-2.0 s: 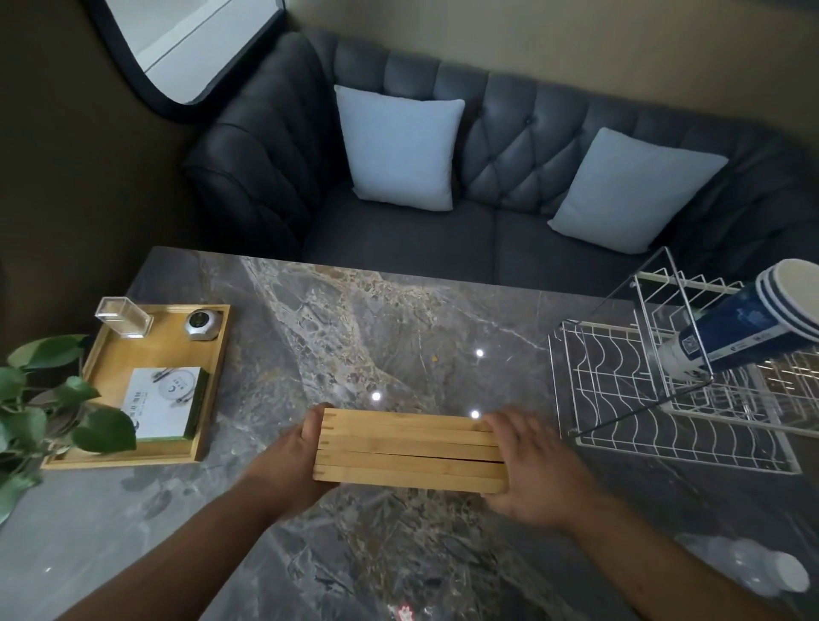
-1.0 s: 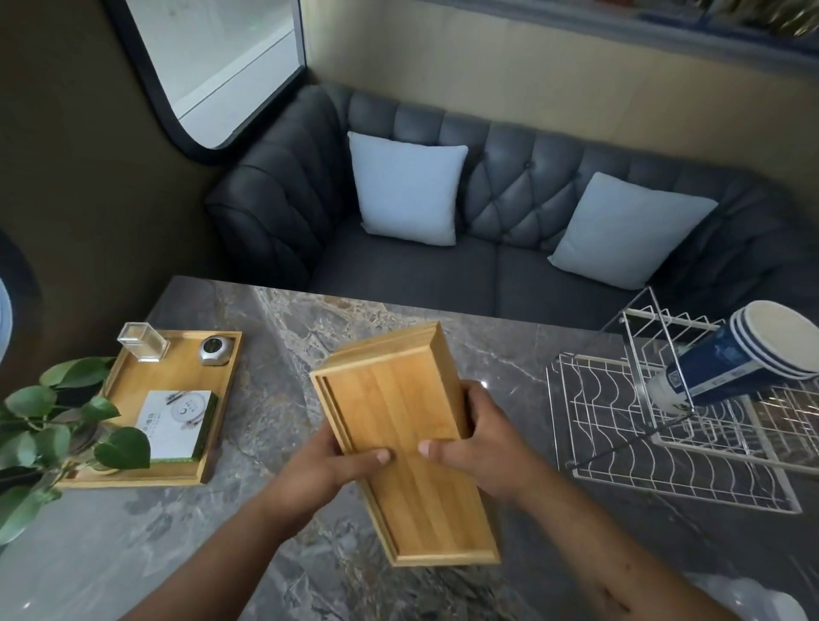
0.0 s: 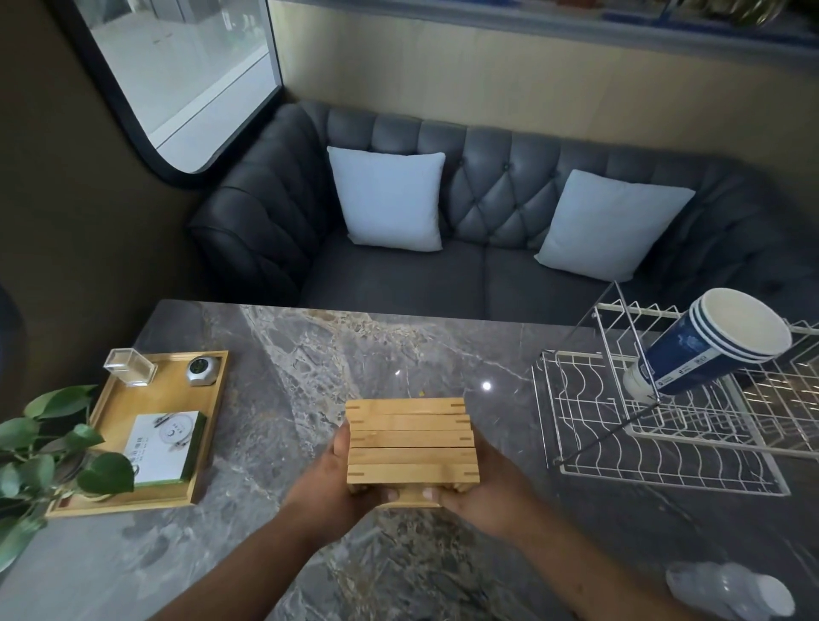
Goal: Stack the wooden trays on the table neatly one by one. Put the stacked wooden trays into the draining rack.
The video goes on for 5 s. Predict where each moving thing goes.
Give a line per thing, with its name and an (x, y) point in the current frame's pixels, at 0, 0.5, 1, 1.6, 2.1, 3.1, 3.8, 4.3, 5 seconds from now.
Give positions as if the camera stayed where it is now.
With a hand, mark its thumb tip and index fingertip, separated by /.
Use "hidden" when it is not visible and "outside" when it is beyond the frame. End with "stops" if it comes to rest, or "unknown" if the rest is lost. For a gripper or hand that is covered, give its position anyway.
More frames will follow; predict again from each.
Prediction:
stack of wooden trays: (411, 448) (412, 450) (412, 452) (396, 432) (450, 474) (434, 514) (462, 554) (620, 602) (699, 521)
left hand: (394, 492)/(377, 432) (385, 488)/(385, 442) (387, 502)/(384, 442) (389, 472)/(391, 429) (440, 452)/(440, 431) (427, 505)/(436, 509) (454, 530)/(468, 541) (613, 599)/(598, 603) (699, 547)/(671, 538)
right hand: (424, 497)/(433, 420) (429, 502)/(434, 439) (427, 506)/(427, 436) (427, 469)/(439, 404) (475, 450)/(466, 434) (462, 511)/(442, 508) (488, 569)/(463, 557) (657, 618)/(619, 591) (732, 543)/(694, 541)

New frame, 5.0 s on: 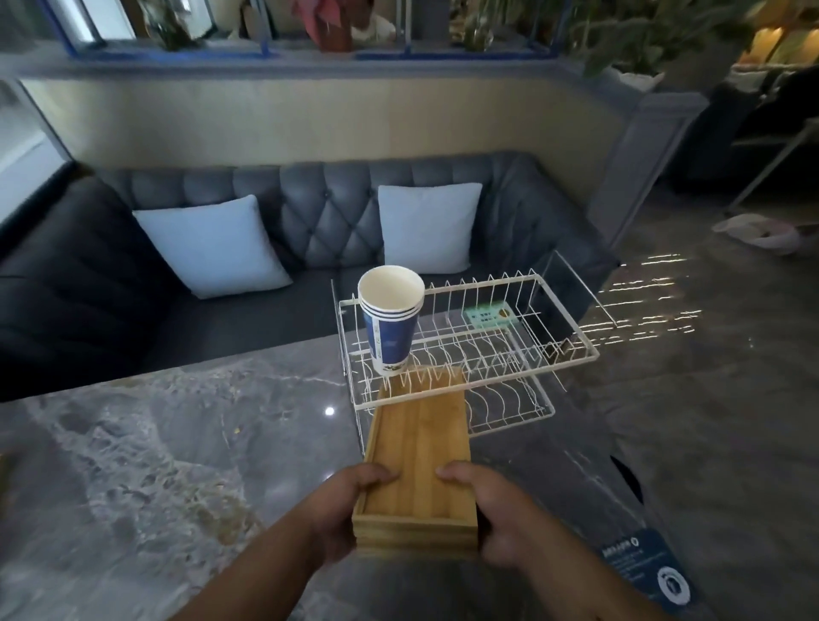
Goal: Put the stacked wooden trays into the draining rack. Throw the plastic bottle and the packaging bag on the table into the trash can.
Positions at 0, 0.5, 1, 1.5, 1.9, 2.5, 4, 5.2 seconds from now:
stack of wooden trays: (417, 464) (424, 413) (423, 398) (420, 397) (421, 399) (418, 399) stops
plastic bottle with white cap: (496, 512) (496, 512) (496, 512) (496, 512) (496, 512) (496, 512) (481, 510) (334, 576)
left hand: (400, 486)/(411, 486) (420, 449)/(418, 461) (424, 432)/(418, 440) (421, 434)/(410, 437) (424, 433)/(392, 433) (423, 437)/(384, 439) (301, 591)/(292, 555) (139, 600)/(137, 618)
right hand: (434, 472)/(424, 481) (439, 428)/(434, 435) (435, 409)/(432, 419) (435, 408)/(436, 412) (438, 409)/(445, 410) (437, 417)/(449, 410) (466, 540)/(476, 492) (313, 619)/(322, 554)

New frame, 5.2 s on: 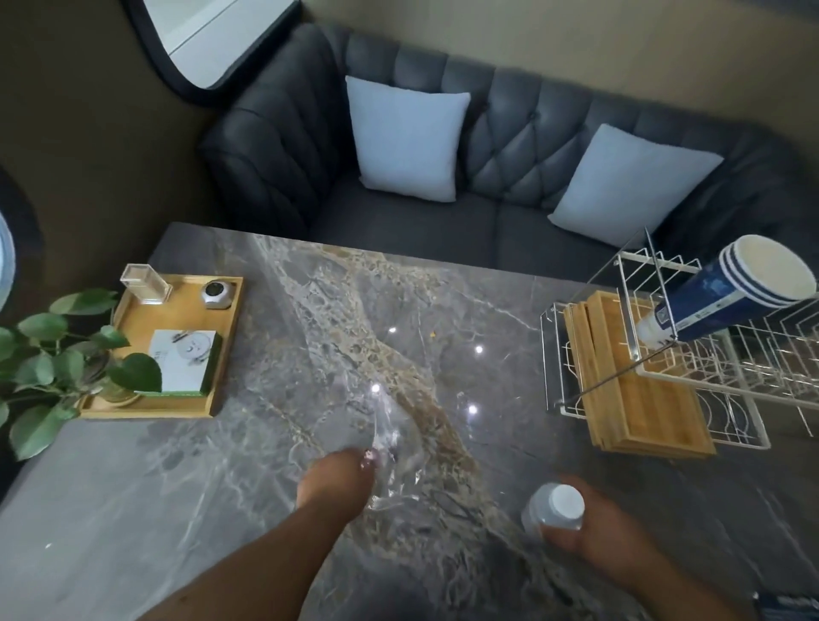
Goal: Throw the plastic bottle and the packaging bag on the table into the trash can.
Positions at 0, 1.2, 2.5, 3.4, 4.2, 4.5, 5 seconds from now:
plastic bottle with white cap: (552, 510) (756, 540) (809, 558) outside outside outside outside
clear crumpled packaging bag: (394, 451) (559, 494) (622, 516) (748, 550) outside outside outside
left hand: (367, 448)/(355, 459) (545, 516)/(550, 475) (602, 532)/(612, 493) (739, 556)/(735, 519) outside outside outside
right hand: (543, 541)/(554, 489) (738, 560)/(744, 526) (795, 555)/(804, 500) outside outside outside outside

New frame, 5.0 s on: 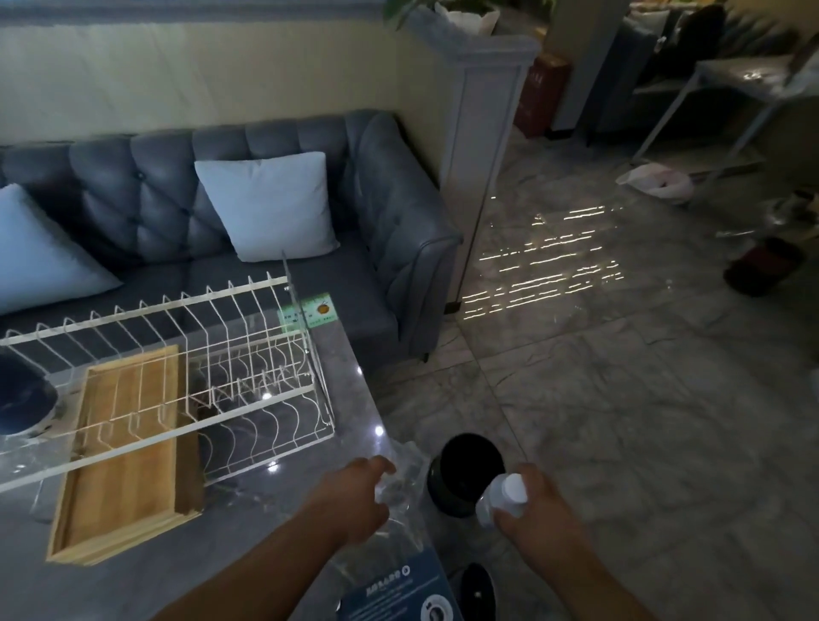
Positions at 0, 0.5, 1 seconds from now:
plastic bottle with white cap: (500, 499) (525, 476) (520, 472)
clear crumpled packaging bag: (401, 484) (481, 456) (485, 456)
left hand: (390, 504)/(397, 463) (469, 475)/(468, 445) (479, 471)/(472, 462)
right hand: (492, 517)/(507, 478) (518, 478)/(534, 456) (514, 471)/(532, 464)

